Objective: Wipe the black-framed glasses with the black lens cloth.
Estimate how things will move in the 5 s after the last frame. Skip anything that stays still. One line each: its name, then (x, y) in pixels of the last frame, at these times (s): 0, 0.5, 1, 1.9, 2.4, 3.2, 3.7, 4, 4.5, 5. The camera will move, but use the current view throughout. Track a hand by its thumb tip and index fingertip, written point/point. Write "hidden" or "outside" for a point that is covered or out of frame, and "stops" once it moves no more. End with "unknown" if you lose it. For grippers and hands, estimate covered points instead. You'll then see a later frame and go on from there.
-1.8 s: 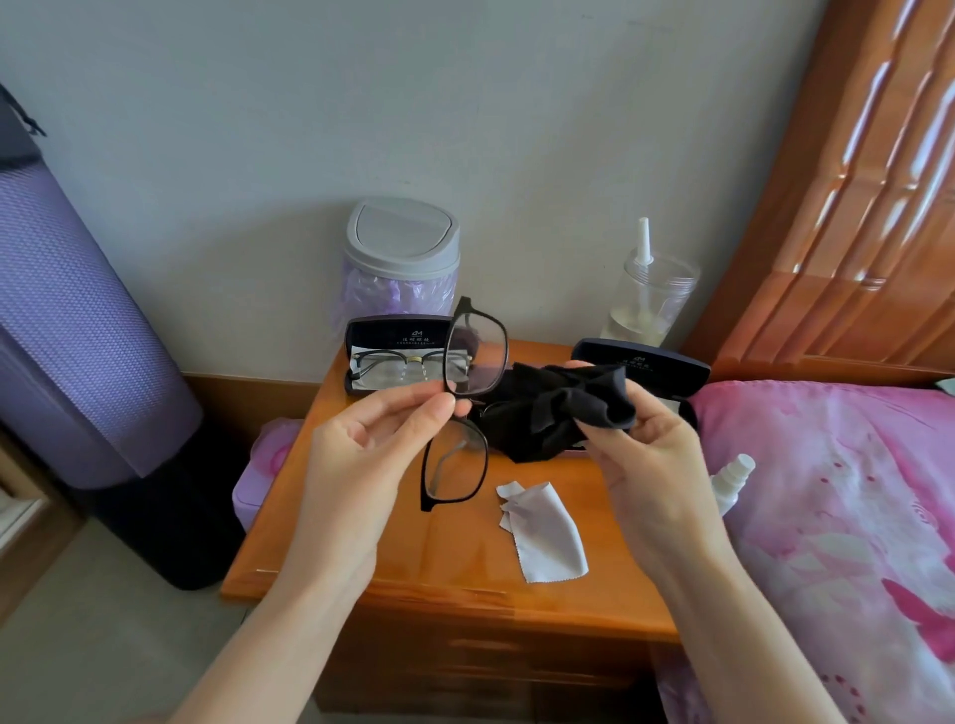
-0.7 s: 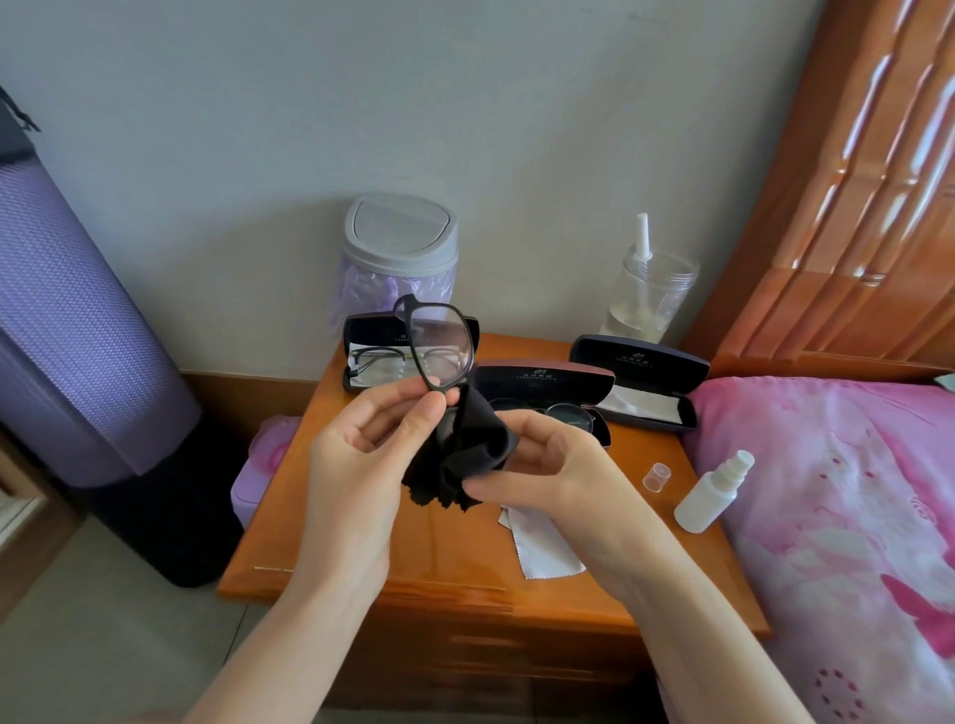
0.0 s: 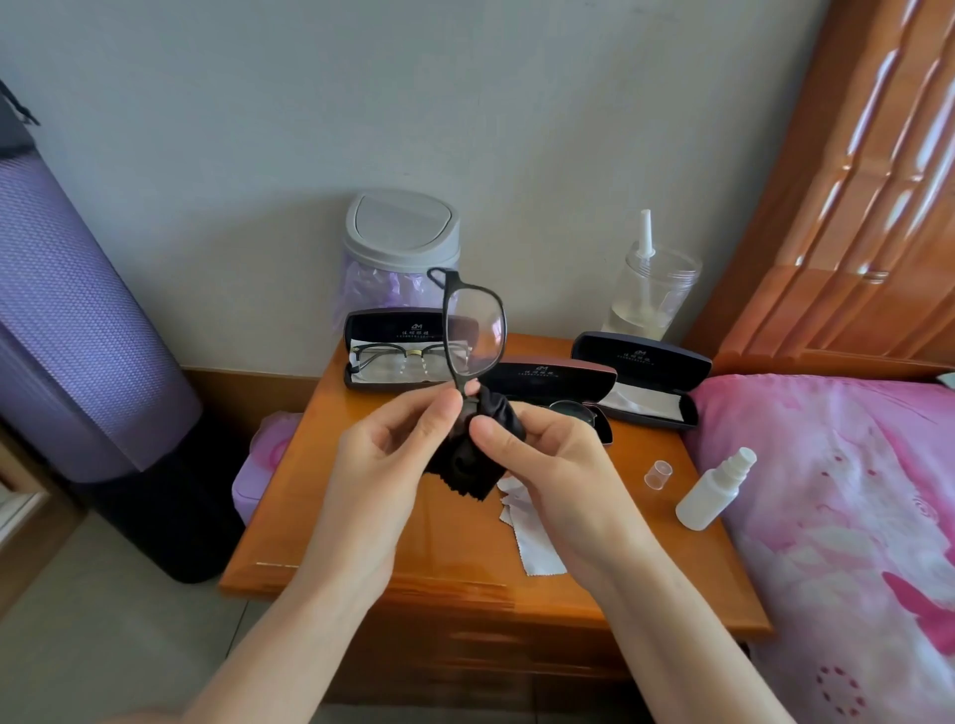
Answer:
black-framed glasses: (467, 385) (470, 387) (450, 390) (458, 389) (453, 391) (452, 389) (449, 388) (468, 388) (439, 387) (460, 388)
black lens cloth: (473, 445) (479, 447) (474, 457) (469, 450) (465, 458) (470, 456) (466, 467) (469, 454) (464, 466) (459, 457)
left hand: (453, 396)/(473, 373) (467, 405)/(491, 381) (441, 396)/(476, 374) (449, 402)/(473, 379) (441, 396)/(475, 381) (437, 393)/(476, 380) (429, 389)/(463, 381) (453, 398)/(486, 387) (426, 387)/(464, 382) (442, 396)/(473, 383)
right hand: (476, 422)/(453, 419) (498, 404)/(460, 416) (460, 472)/(458, 443) (465, 411)/(445, 415) (444, 453)/(444, 438) (500, 419)/(456, 423) (444, 475)/(442, 455) (461, 427)/(445, 425) (447, 482)/(445, 461) (456, 416)/(437, 428)

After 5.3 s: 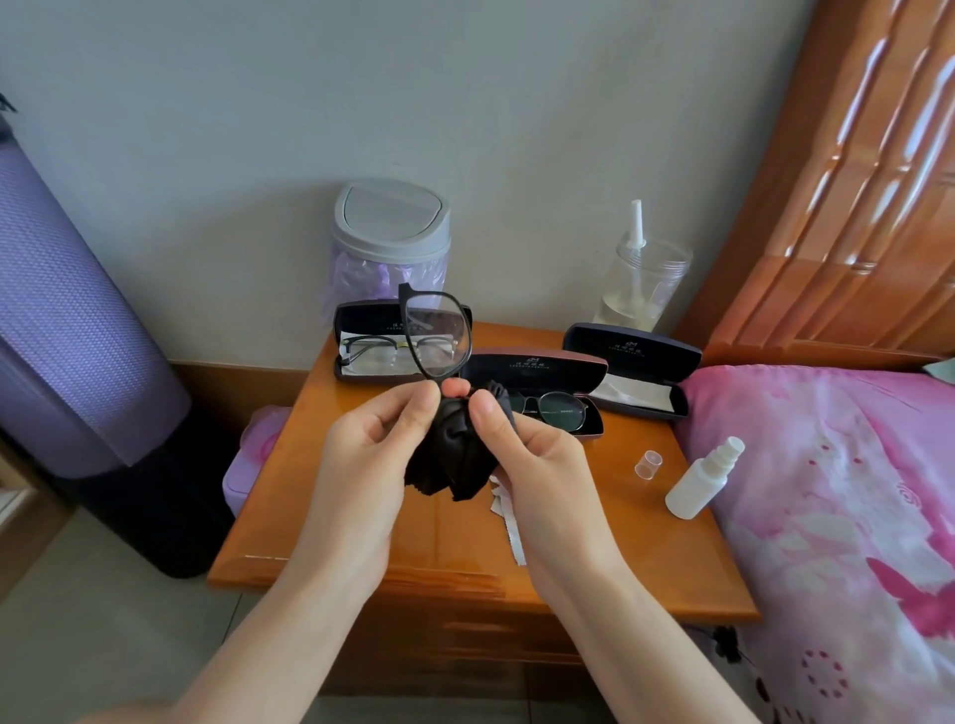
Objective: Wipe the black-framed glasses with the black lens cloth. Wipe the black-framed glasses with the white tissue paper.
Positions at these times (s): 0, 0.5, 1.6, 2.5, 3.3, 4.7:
black lens cloth: (454, 445) (467, 467) (505, 444) (464, 455) (617, 498) hidden
white tissue paper: (507, 522) (507, 522) (507, 522) (507, 522) (507, 522) (478, 432)
right hand: (485, 397)/(442, 403) (479, 454)/(452, 443) (538, 403)/(488, 433) (457, 421)/(452, 422) (598, 468)/(623, 463) (511, 415)/(485, 415)

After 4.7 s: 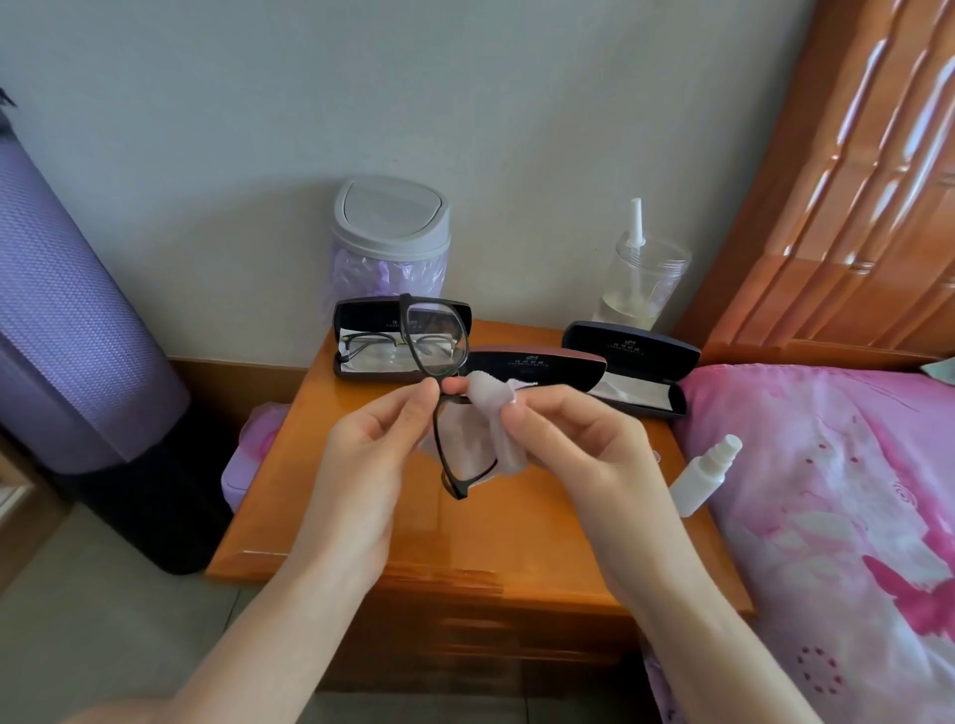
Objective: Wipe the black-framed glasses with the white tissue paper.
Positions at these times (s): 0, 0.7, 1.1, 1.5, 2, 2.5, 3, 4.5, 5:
black-framed glasses: (448, 387) (457, 389) (466, 393) (455, 390) (452, 385) (451, 389) (446, 383) (459, 387) (453, 383)
white tissue paper: (477, 427) (471, 464) (476, 460) (469, 457) (471, 476) (470, 465) (475, 479) (473, 449) (487, 462)
left hand: (434, 386)/(468, 379) (440, 394)/(478, 391) (453, 392)/(490, 393) (438, 390)/(472, 384) (436, 386)/(474, 387) (436, 390)/(473, 386) (429, 386)/(458, 374) (449, 385)/(481, 379) (439, 383)/(480, 382)
right hand: (510, 411)/(484, 411) (448, 439)/(457, 426) (453, 433)/(443, 425) (451, 424)/(440, 420) (453, 456)/(444, 445) (449, 439)/(436, 436) (452, 470)/(441, 471) (490, 408)/(451, 417) (492, 436)/(464, 431)

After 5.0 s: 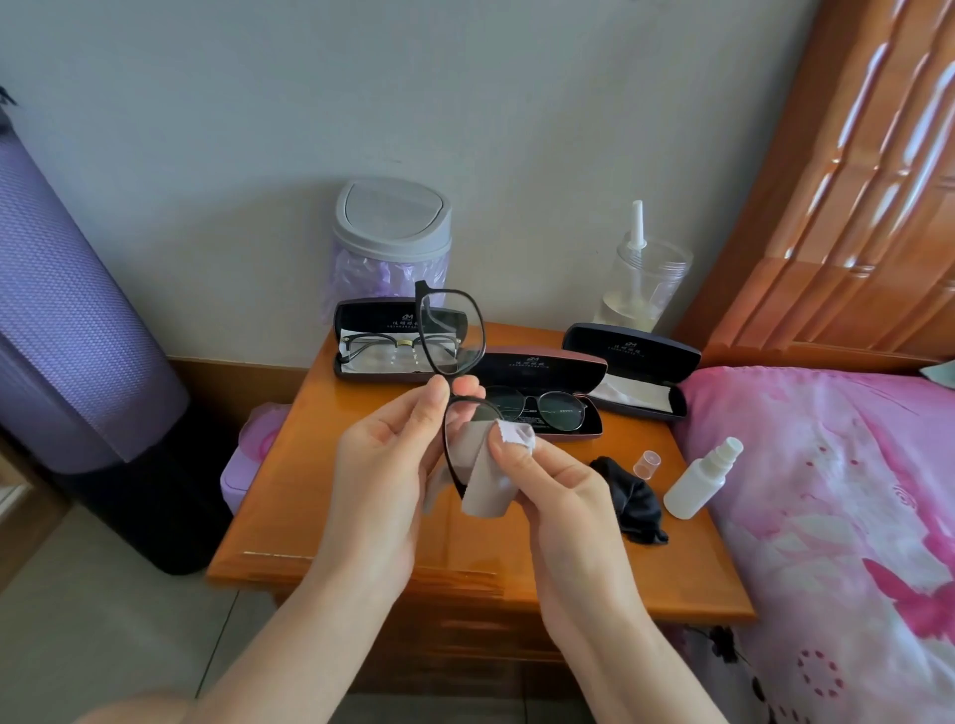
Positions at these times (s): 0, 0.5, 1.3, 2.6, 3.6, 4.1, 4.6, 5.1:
white tissue paper: (489, 464) (474, 476) (477, 489) (485, 488) (505, 467) (492, 499) (483, 465) (483, 490)
left hand: (440, 384)/(482, 384) (442, 385)/(482, 381) (428, 380)/(456, 372) (437, 385)/(467, 379) (454, 391)/(493, 394) (448, 390)/(482, 389) (454, 389)/(491, 388) (437, 384)/(471, 383)
right hand: (493, 438)/(466, 433) (467, 450)/(444, 448) (453, 469)/(445, 465) (460, 472)/(446, 471) (511, 436)/(482, 438) (469, 472)/(451, 473) (465, 418)/(445, 428) (453, 476)/(446, 470)

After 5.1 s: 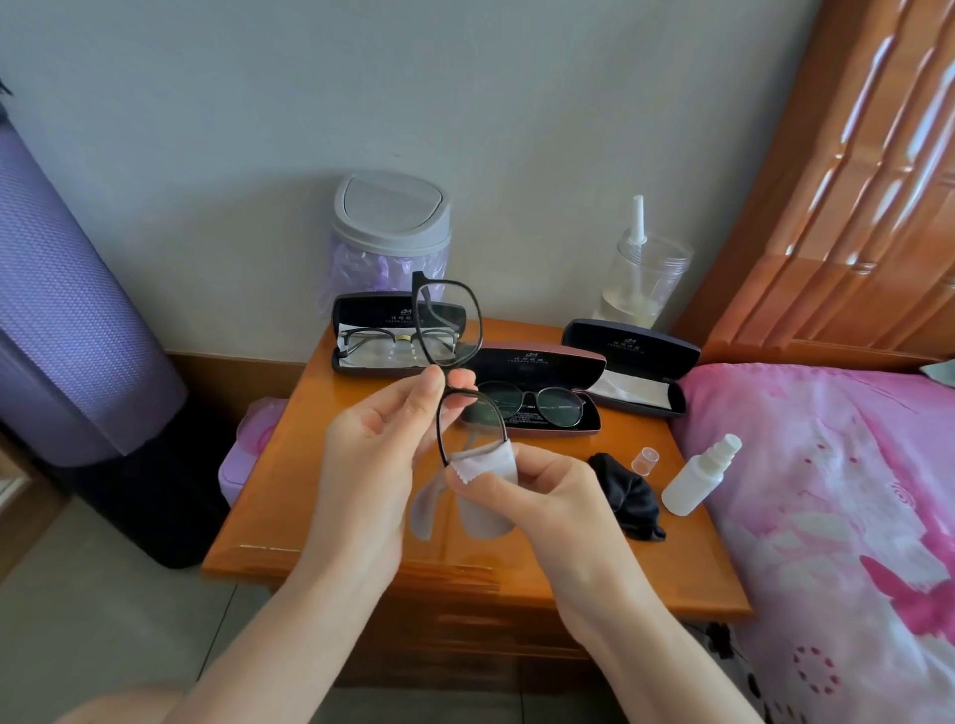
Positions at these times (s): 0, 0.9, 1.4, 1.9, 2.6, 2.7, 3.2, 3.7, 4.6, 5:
black-framed glasses: (454, 378) (457, 384) (471, 391) (456, 383) (468, 393) (455, 385) (471, 390) (460, 387) (484, 417) (493, 428)
white tissue paper: (479, 485) (478, 480) (489, 464) (504, 485) (481, 478) (473, 491) (494, 462) (493, 504) (533, 375) (522, 400)
left hand: (434, 378)/(468, 377) (437, 381)/(472, 382) (459, 384)/(494, 388) (442, 381)/(478, 382) (453, 385)/(488, 396) (442, 381)/(474, 388) (460, 387)/(494, 393) (446, 384)/(481, 388) (475, 399)/(503, 413) (493, 416)/(515, 425)
right hand: (449, 470)/(442, 464) (446, 455)/(435, 453) (473, 421)/(448, 425) (497, 455)/(468, 457) (455, 439)/(439, 445) (450, 465)/(438, 467) (484, 415)/(460, 426) (490, 471)/(462, 470) (568, 344)/(513, 355) (501, 402)/(493, 384)

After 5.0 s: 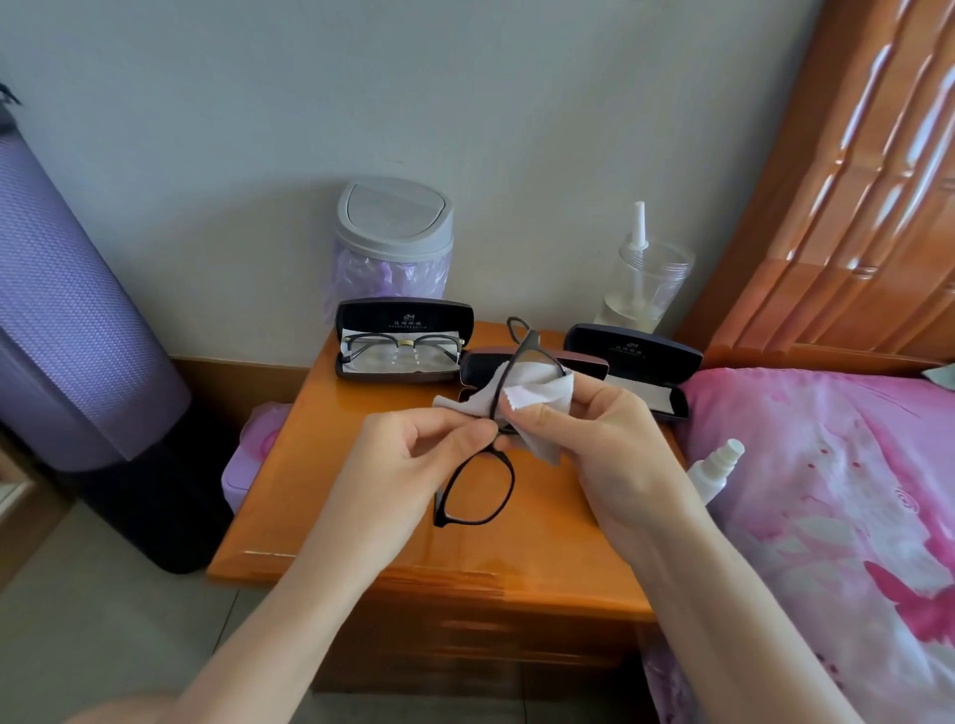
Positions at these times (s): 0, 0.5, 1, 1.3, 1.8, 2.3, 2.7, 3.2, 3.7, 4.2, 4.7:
black-framed glasses: (497, 434) (509, 432) (494, 435) (502, 435) (513, 430) (518, 431) (519, 428) (519, 427) (507, 427) stops
white tissue paper: (525, 406) (535, 419) (512, 417) (524, 420) (542, 403) (538, 403) (535, 412) (546, 368) (524, 407) (538, 375) (536, 406)
left hand: (497, 422)/(519, 431) (517, 425)/(525, 373) (496, 421)/(509, 388) (497, 414)/(523, 384) (491, 407)/(481, 391) (512, 433)/(528, 415) (516, 433)/(530, 418) (514, 433)/(532, 427) (501, 423)/(515, 412) (511, 426)/(528, 422) (504, 424)/(516, 413)
right hand: (505, 408)/(497, 390) (513, 405)/(507, 392) (499, 419)/(489, 395) (502, 426)/(501, 398) (531, 404)/(519, 392) (527, 403)/(517, 382) (518, 417)/(516, 390) (555, 361)/(536, 354) (512, 408)/(503, 389) (535, 371)/(530, 375) (520, 397)/(499, 395)

